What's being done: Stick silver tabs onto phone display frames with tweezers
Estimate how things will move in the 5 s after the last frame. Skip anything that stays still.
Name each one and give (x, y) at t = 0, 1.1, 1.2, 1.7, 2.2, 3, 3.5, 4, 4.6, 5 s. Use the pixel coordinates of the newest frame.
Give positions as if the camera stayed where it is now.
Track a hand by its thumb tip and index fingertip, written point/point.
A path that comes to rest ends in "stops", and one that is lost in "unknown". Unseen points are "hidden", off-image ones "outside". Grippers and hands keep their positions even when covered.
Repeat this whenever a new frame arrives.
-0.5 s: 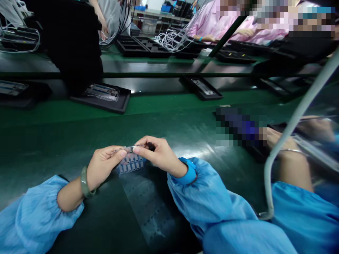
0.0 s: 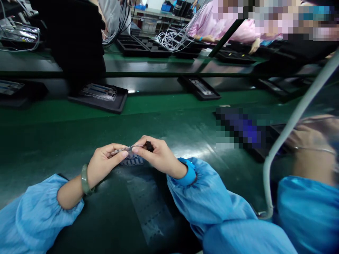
clear film sheet of silver tabs: (142, 187) (139, 190) (139, 189) (139, 189) (140, 191) (145, 179) (147, 182) stops
black tweezers: (149, 146) (145, 156) (147, 154) (146, 153) (147, 151) (154, 142) (162, 135) (155, 138) (138, 157) (140, 155)
left hand: (127, 152)/(128, 150) (127, 157)/(127, 163) (123, 150)/(127, 156) (118, 146)/(113, 153) (119, 169)/(132, 148) (105, 140)/(119, 130) (95, 131)/(114, 126) (113, 150)/(118, 133) (123, 169)/(119, 155) (120, 170)/(119, 163)
right hand: (132, 149)/(134, 150) (130, 162)/(129, 161) (131, 159)/(131, 158) (131, 159)/(132, 159) (131, 156)/(134, 156) (139, 144)/(137, 139) (148, 139)/(147, 124) (167, 118)/(155, 131) (123, 164)/(125, 173) (123, 169)/(125, 171)

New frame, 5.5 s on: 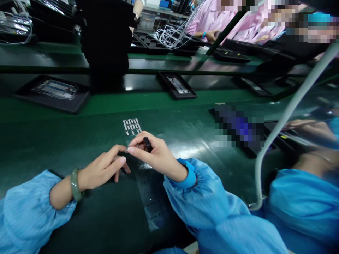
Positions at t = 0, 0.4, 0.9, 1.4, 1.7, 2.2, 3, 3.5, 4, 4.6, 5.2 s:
black tweezers: (147, 145) (140, 148) (136, 161) (138, 151) (137, 151) hidden hidden (111, 133) (109, 135) (108, 154) (113, 150)
black tray with phone display frame: (177, 85) (177, 85) (177, 85) (177, 85) (177, 85) (168, 84) (89, 129) (83, 163) (96, 201) (101, 200) (101, 200)
small silver tab: hidden hidden (114, 137) (100, 139) (91, 141) (76, 143) (24, 135) (53, 143) (82, 150) (83, 167) (88, 156)
small silver tab: hidden hidden hidden hidden hidden (70, 143) (17, 140) hidden hidden (74, 184) hidden
left hand: (124, 157)/(130, 153) (125, 153)/(126, 161) (117, 142)/(122, 144) (125, 157)/(127, 165) (122, 151)/(125, 162) (74, 144)/(87, 150) (43, 142)/(46, 132) (75, 131)/(66, 114) (74, 165)/(71, 148) (81, 185)/(84, 175) (84, 167)/(86, 160)
right hand: (129, 149)/(131, 148) (128, 147)/(128, 144) (125, 157)/(122, 156) (123, 151)/(120, 149) (125, 148)/(122, 138) (176, 102)/(175, 99) (104, 157)/(104, 154) (121, 98)/(108, 122) (95, 141)/(102, 137) (95, 160)/(103, 156) (100, 149)/(108, 151)

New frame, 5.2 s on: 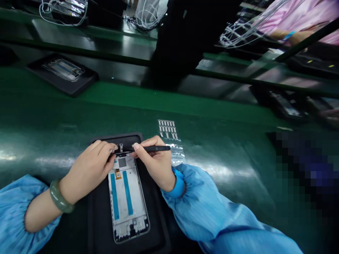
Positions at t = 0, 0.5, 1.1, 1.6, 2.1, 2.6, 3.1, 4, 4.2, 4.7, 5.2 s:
black tweezers: (147, 149) (147, 148) (140, 153) (139, 154) (139, 154) (149, 138) (140, 143) (135, 151) (135, 150) (134, 151) (134, 153)
small silver tab: (121, 147) (122, 146) (115, 155) (115, 156) (115, 155) hidden hidden hidden hidden hidden hidden
left hand: (114, 157)/(116, 151) (112, 153)/(113, 145) (104, 175)/(112, 167) (106, 177)/(114, 169) (107, 178)/(118, 168) (114, 179)/(119, 169) stops
right hand: (135, 145)/(141, 148) (135, 143)/(141, 147) (128, 153)/(134, 154) (127, 153)/(133, 154) (127, 154)/(132, 155) (135, 139)/(141, 136) (126, 145)/(130, 142) (125, 152)/(126, 150) (124, 151)/(125, 149) (123, 152)/(124, 151) (121, 154)/(122, 153)

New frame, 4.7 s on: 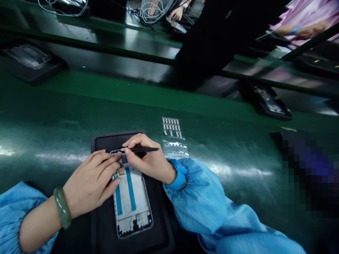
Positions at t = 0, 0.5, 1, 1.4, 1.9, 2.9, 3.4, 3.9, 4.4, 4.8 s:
black tweezers: (139, 150) (139, 152) (133, 144) (135, 147) (133, 147) (132, 145) (134, 143) stops
right hand: (128, 151)/(128, 149) (126, 152)/(126, 151) (122, 147)/(122, 146) (125, 148)/(125, 149) (124, 147)/(123, 148) (121, 147)/(121, 145) (125, 145)/(125, 143) stops

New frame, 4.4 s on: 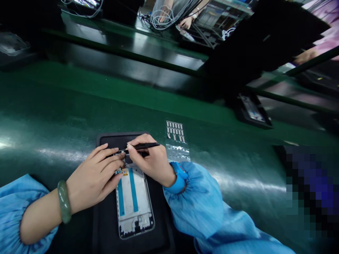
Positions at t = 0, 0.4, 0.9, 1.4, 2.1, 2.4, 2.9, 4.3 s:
black tweezers: (141, 146) (141, 146) (147, 142) (147, 149) (146, 161) (145, 167) (146, 167) (164, 142)
small silver tab: hidden hidden hidden (110, 148) (109, 146) (110, 146) (110, 146) (111, 140)
left hand: (120, 174)/(125, 166) (118, 174)/(124, 165) (116, 163)/(118, 154) (117, 152)/(120, 144) (116, 153)/(120, 146) (116, 152)/(120, 146) (117, 153)/(119, 148) (117, 150)/(118, 150)
right hand: (131, 146)/(131, 145) (130, 147)/(130, 146) (134, 144)/(136, 142) (133, 152)/(135, 147) (132, 160)/(133, 158) (131, 164)/(130, 163) (130, 163)/(131, 162) (154, 137)/(151, 136)

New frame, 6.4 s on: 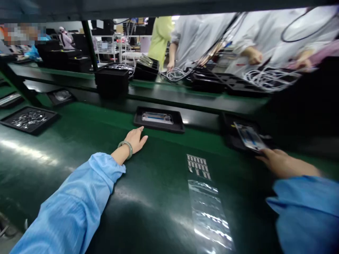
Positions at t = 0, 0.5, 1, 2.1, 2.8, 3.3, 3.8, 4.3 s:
black tweezers: hidden hidden hidden (177, 178) (178, 185) (180, 184) (176, 186) (175, 186)
black tray with phone display frame: hidden hidden (171, 161) (149, 239) stops
small silver tab: hidden hidden hidden (133, 175) (134, 180) (153, 187) (150, 188) (150, 186)

